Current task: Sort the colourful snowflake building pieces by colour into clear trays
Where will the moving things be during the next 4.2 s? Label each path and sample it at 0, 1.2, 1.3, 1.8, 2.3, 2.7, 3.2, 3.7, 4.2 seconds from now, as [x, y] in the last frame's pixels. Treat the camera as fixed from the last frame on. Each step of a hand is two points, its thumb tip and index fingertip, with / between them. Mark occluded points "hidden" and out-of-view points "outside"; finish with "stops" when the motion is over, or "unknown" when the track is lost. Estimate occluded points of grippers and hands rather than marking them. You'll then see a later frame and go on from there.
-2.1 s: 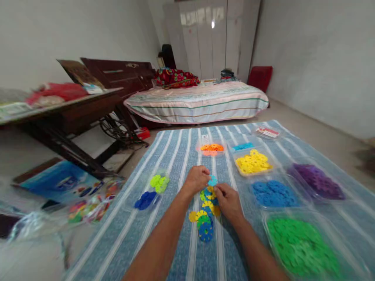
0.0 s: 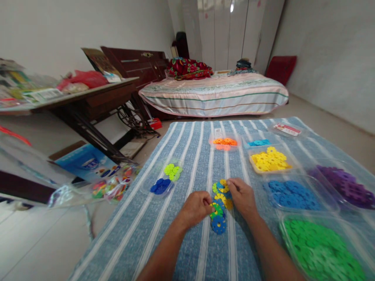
large blue snowflake piece: [220, 204] [220, 204] [220, 204] [220, 204] [220, 204] [220, 204] [219, 201] [254, 184] hidden
left hand: [213, 211]/[212, 210] [236, 195]/[238, 196] [217, 196]/[218, 198] [213, 204]/[212, 205] [252, 160]/[247, 156] [218, 194]/[216, 192] [218, 202]/[216, 199] [250, 183]/[246, 177] [219, 202]/[215, 197]

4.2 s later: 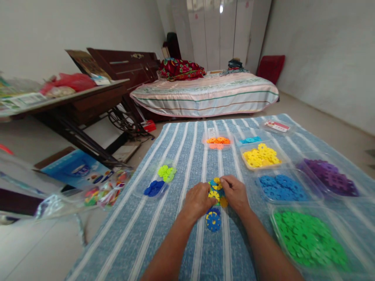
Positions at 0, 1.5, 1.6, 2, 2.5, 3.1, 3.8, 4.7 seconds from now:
large yellow snowflake piece: [212, 219] [212, 219] [212, 219] [212, 219] [212, 219] [214, 217] [212, 212] [257, 158]
left hand: [213, 201]/[210, 196] [212, 225]/[211, 219] [212, 228]/[212, 221] [212, 218]/[209, 222] [237, 188]/[239, 186] [214, 222]/[213, 216] [216, 213]/[216, 214] [256, 162]/[256, 152]

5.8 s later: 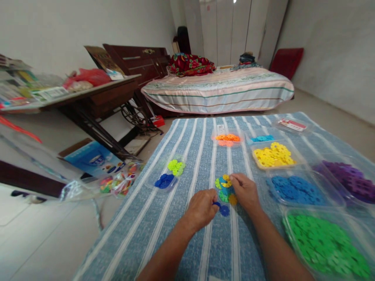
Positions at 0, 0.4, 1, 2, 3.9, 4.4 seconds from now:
small dark blue snowflake piece: [217, 205] [175, 172] hidden hidden hidden hidden
small dark blue snowflake piece: [224, 211] [224, 211] [224, 211] [162, 179] hidden hidden
left hand: [215, 207]/[215, 206] [181, 177]/[181, 174] [179, 181]/[180, 183] [161, 177]/[160, 185] [257, 168]/[259, 170] [231, 198]/[231, 197]

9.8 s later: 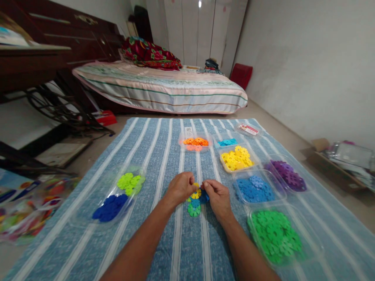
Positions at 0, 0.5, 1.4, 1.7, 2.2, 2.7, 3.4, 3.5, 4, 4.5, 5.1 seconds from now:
small light blue snowflake piece: hidden hidden [189, 194] [186, 196] [218, 146] hidden hidden hidden hidden hidden hidden
small light blue snowflake piece: [195, 203] [195, 203] [195, 203] [195, 203] [195, 203] [195, 203] [197, 203] [197, 203] [195, 186] [224, 142] hidden
left hand: [195, 186]/[193, 186] [220, 155]/[220, 153] [189, 195]/[187, 194] [188, 192]/[186, 194] [219, 142]/[219, 141] [199, 181]/[199, 183] [196, 208]/[198, 205] [195, 208]/[197, 204] [195, 183]/[195, 185] [222, 140]/[224, 141] [194, 192]/[193, 189]

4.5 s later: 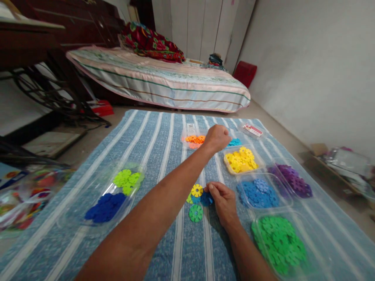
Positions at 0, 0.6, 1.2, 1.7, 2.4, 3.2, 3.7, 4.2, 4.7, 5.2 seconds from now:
large yellow snowflake piece: [197, 190] [197, 192] [193, 189] [200, 176] hidden hidden hidden hidden hidden hidden
small light blue snowflake piece: [196, 200] [196, 200] [196, 200] [196, 200] [197, 197] [217, 162] hidden hidden hidden hidden
lime green snowflake piece: [190, 197] [190, 197] [190, 197] [190, 197] [190, 197] [190, 197] [190, 197] [193, 197] [191, 194] [198, 186]
left hand: [229, 140]/[231, 141] [196, 192]/[195, 190] [195, 187]/[192, 185] [200, 174]/[200, 172] [194, 199]/[195, 199] [217, 160]/[217, 160] [203, 174]/[203, 176] [192, 196]/[193, 193] [194, 189]/[196, 191] [195, 182]/[201, 184]

